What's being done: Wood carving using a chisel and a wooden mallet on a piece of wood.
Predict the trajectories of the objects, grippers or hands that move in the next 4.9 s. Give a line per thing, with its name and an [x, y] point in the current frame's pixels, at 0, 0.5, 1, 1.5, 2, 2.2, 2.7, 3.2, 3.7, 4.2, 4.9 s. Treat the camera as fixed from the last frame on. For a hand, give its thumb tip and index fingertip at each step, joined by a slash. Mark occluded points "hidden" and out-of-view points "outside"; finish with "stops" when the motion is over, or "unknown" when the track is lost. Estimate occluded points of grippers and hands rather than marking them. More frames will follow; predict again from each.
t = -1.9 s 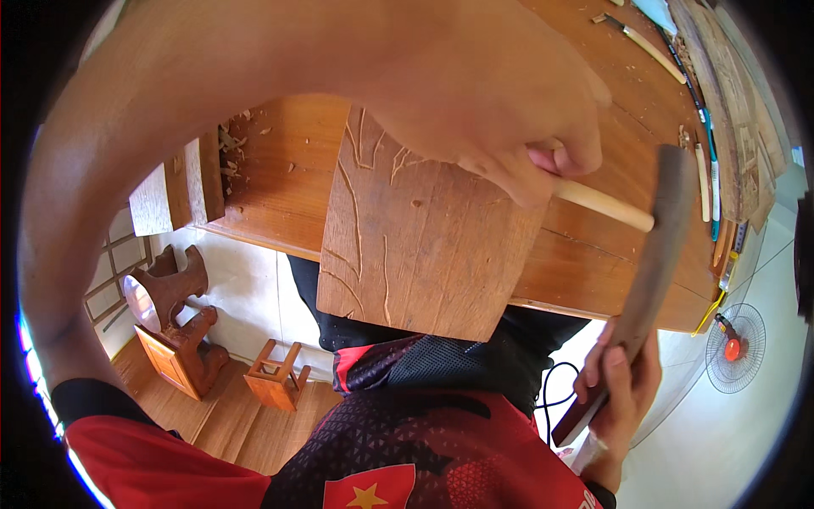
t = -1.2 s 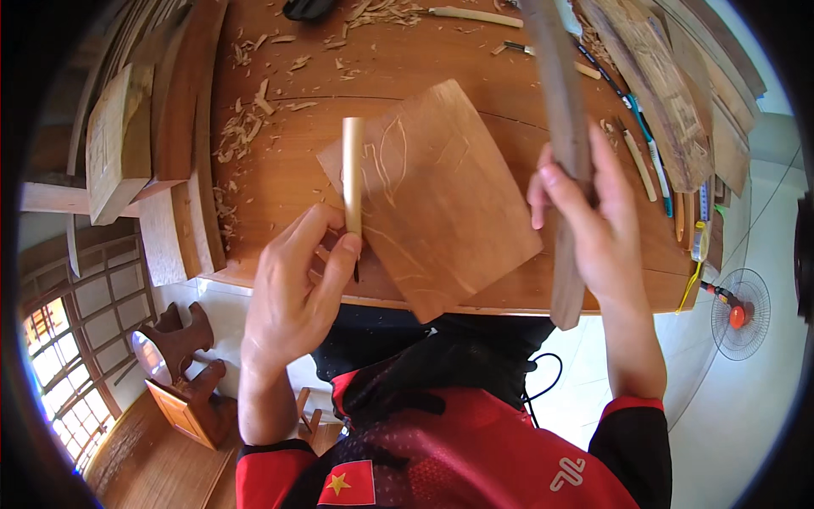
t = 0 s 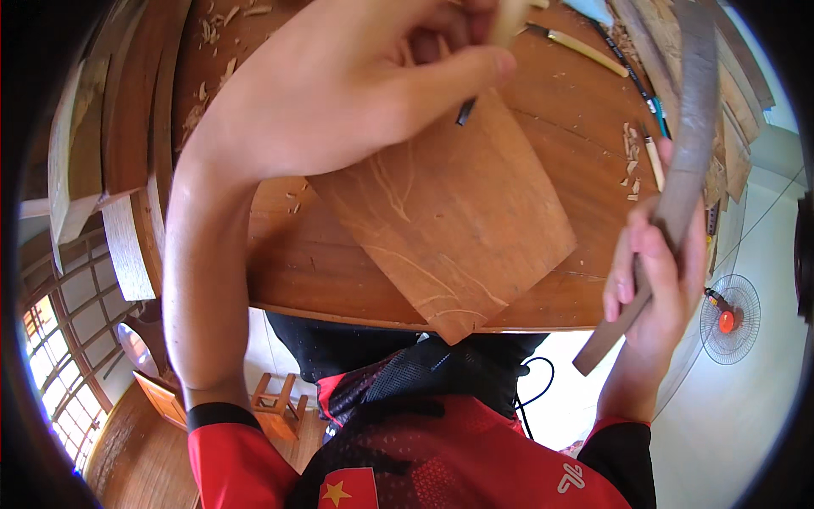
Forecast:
small chisel with pale wooden handle: [504, 32] outside outside [538, 77] [536, 99] [539, 117] [536, 111] [534, 115] [521, 135] [526, 152] [518, 157]
long dark wooden mallet stick: [679, 197] [618, 117] [612, 108] [643, 176] [648, 182] [662, 183] [660, 181] [677, 180] [665, 178] [680, 223] [647, 243]
left hand: [510, 99]/[493, 81] [520, 6]/outside [488, 0]/outside [505, 128]/[488, 110] [506, 136]/[497, 110] [518, 145]/[517, 117] [527, 157]/[531, 132] [523, 148]/[524, 128] [516, 166]/[518, 145] [510, 169]/[517, 154] [509, 173]/[515, 159]
right hand: [636, 225]/[655, 153] [563, 117]/[574, 38] [555, 96]/[568, 26] [608, 197]/[618, 133] [623, 218]/[629, 146] [650, 212]/[643, 145] [679, 190]/[642, 156] [693, 176]/[649, 152] [686, 195]/[652, 175] [688, 244]/[655, 209] [678, 274]/[652, 236]

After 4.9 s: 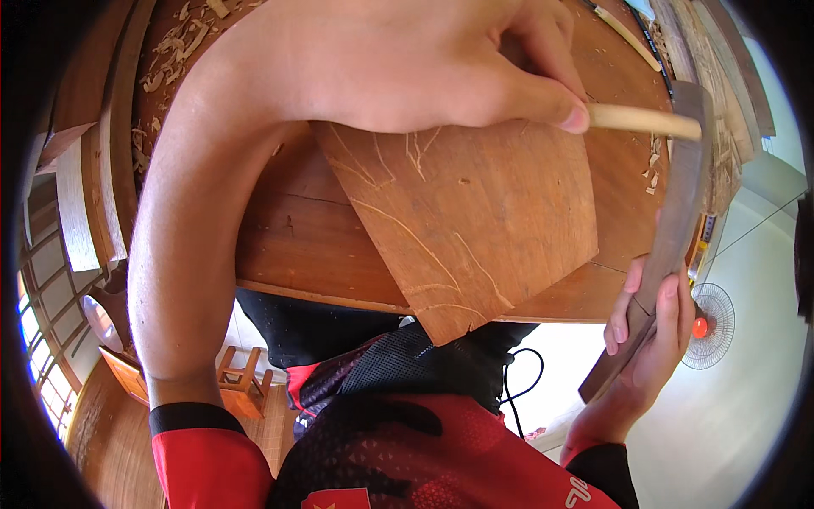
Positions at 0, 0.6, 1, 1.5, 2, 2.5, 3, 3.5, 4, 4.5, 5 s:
small chisel with pale wooden handle: [600, 116] [601, 111] [599, 105] [592, 96] [588, 92] [587, 103] [580, 98] [580, 102] [575, 100] [569, 86] [552, 91]
long dark wooden mallet stick: [672, 242] [700, 229] [703, 224] [709, 185] [706, 180] [709, 201] [703, 204] [690, 195] [686, 180] [709, 180] [703, 161]
left hand: [594, 131]/[589, 118] [598, 122]/[601, 113] [607, 118]/[600, 109] [596, 114]/[585, 97] [584, 106]/[571, 96] [600, 114]/[584, 99] [590, 107]/[575, 90] [568, 114]/[533, 94] [572, 123]/[532, 102] [546, 107]/[499, 87] [537, 126]/[495, 97]
right hand: [701, 279]/[676, 236] [713, 256]/[681, 228] [706, 241]/[677, 218] [723, 200]/[689, 203] [712, 193]/[680, 190] [702, 214]/[670, 202] [695, 236]/[668, 216] [713, 213]/[682, 193] [735, 172]/[698, 178] [729, 153]/[699, 183] [716, 142]/[687, 164]

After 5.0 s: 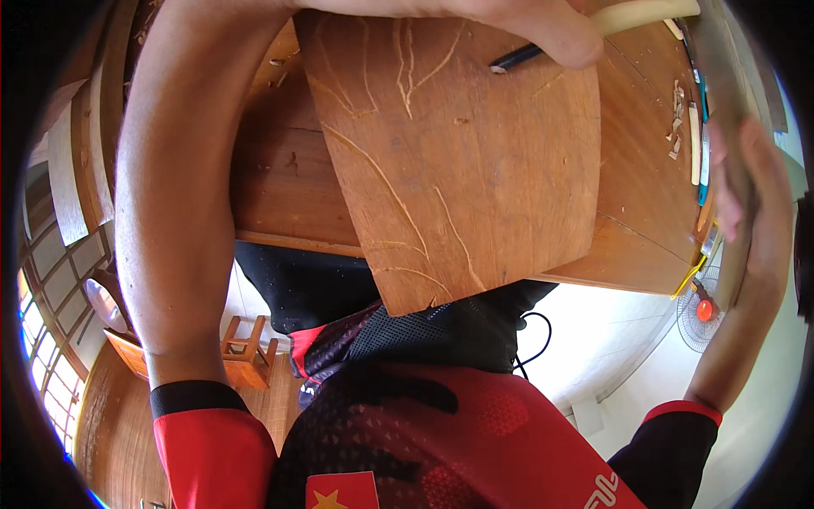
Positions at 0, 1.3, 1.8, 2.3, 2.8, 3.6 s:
small chisel with pale wooden handle: [600, 22] [613, 43] [613, 45] [607, 44] [596, 40] [606, 58]
long dark wooden mallet stick: [733, 134] [751, 169] [730, 185] [748, 171] [747, 160] [720, 160]
wooden board carved with leaf pattern: [455, 140] [444, 155] [445, 156] [427, 159] stops
left hand: [583, 55]/[540, 22] [569, 82]/[535, 39] [566, 85]/[525, 30] [541, 70]/[529, 41] [566, 69]/[540, 54] [605, 80]/[568, 64]
right hand: [747, 116]/[716, 136] [760, 150]/[720, 160] [759, 138]/[726, 148] [751, 134]/[714, 119] [744, 142]/[703, 98] [746, 186]/[707, 174]

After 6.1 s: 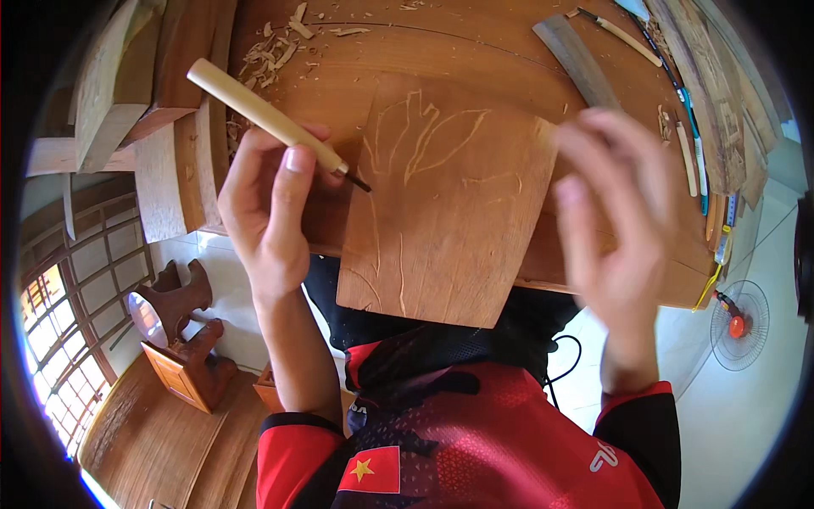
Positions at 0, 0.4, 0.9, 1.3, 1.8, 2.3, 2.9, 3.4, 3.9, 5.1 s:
small chisel with pale wooden handle: [277, 123] [266, 147] [259, 154] [263, 152] [254, 161] [236, 167] [398, 251] [458, 444] [191, 437] [308, 244]
wooden board carved with leaf pattern: [445, 197] [445, 197] [445, 197] [445, 197] [445, 197] [442, 207] [471, 135] [765, 412] hidden [509, 237]
left hand: [295, 147]/[309, 137] [271, 171]/[290, 157] [252, 173]/[283, 155] [263, 176]/[285, 163] [250, 179]/[278, 165] [251, 181]/[281, 165] [401, 271]/[425, 257] [458, 445]/[492, 443] [209, 448]/[208, 417] [311, 266]/[349, 240]
right hand: [568, 185]/[572, 141] [485, 216]/[490, 186] [485, 209]/[490, 195] [513, 199]/[517, 190] [504, 171]/[512, 122] [511, 178]/[566, 95] [557, 176]/[595, 77] unknown

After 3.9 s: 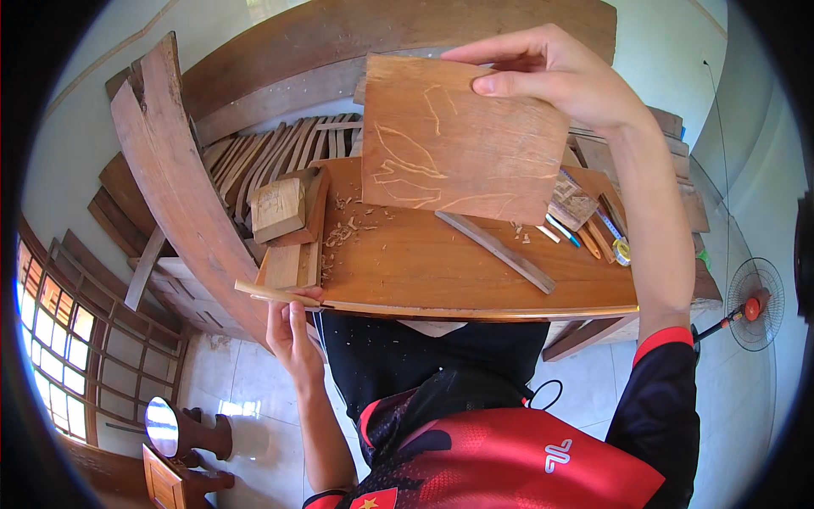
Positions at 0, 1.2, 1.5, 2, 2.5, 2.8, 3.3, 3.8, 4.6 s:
small chisel with pale wooden handle: [285, 296] [354, 276] [360, 283] [361, 280] [412, 236] [428, 210] [445, 213] stops
wooden board carved with leaf pattern: [460, 137] [430, 279] [429, 287] [425, 285] [428, 258] [427, 247] stops
left hand: [290, 302]/[301, 292] [354, 282]/[368, 281] [360, 287]/[372, 289] [362, 287]/[371, 289] [405, 248]/[405, 246] [426, 215]/[427, 212] [431, 227]/[437, 219] [430, 227]/[437, 214] [433, 235]/[440, 220]
right hand: [476, 89]/[450, 61] [424, 253]/[409, 245] [421, 262]/[410, 257] [428, 268]/[416, 249] [463, 293]/[447, 253] [469, 275]/[451, 239] [466, 276]/[455, 244] [470, 278]/[456, 245] [510, 254]/[512, 238]

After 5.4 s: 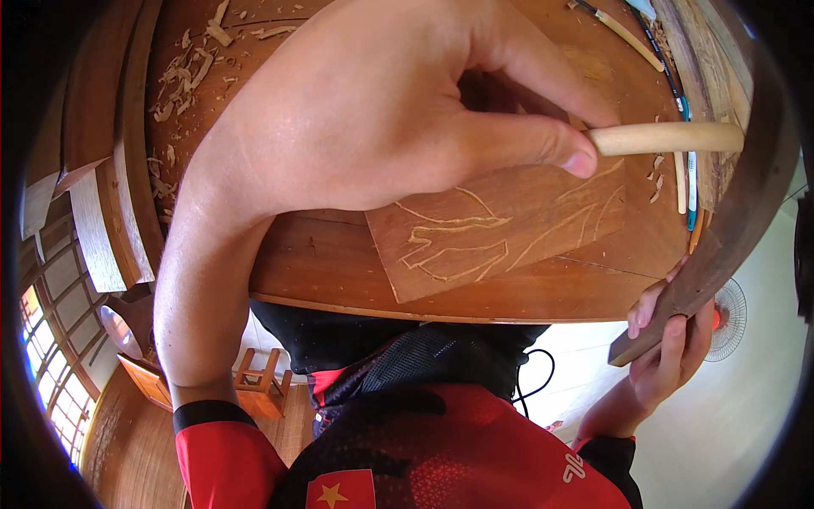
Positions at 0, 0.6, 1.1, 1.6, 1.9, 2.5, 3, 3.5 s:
small chisel with pale wooden handle: [613, 141] [607, 150] [601, 150] [599, 137] [598, 137] [594, 117] [594, 82] [583, 76]
long dark wooden mallet stick: [735, 223] [694, 218] [683, 224] [686, 214] [700, 215] [710, 210] [700, 171] [699, 169]
left hand: [560, 153]/[587, 132] [619, 153]/[636, 149] [587, 130]/[606, 129] [565, 118]/[585, 116] [560, 110]/[580, 107] [588, 131]/[612, 137] [579, 106]/[588, 105] [567, 96]/[572, 96]
right hand: [684, 320]/[688, 258] [666, 299]/[657, 245] [656, 306]/[646, 251] [658, 300]/[647, 245] [661, 294]/[649, 238] [696, 268]/[682, 214] [699, 229]/[679, 187] [689, 251]/[670, 202]

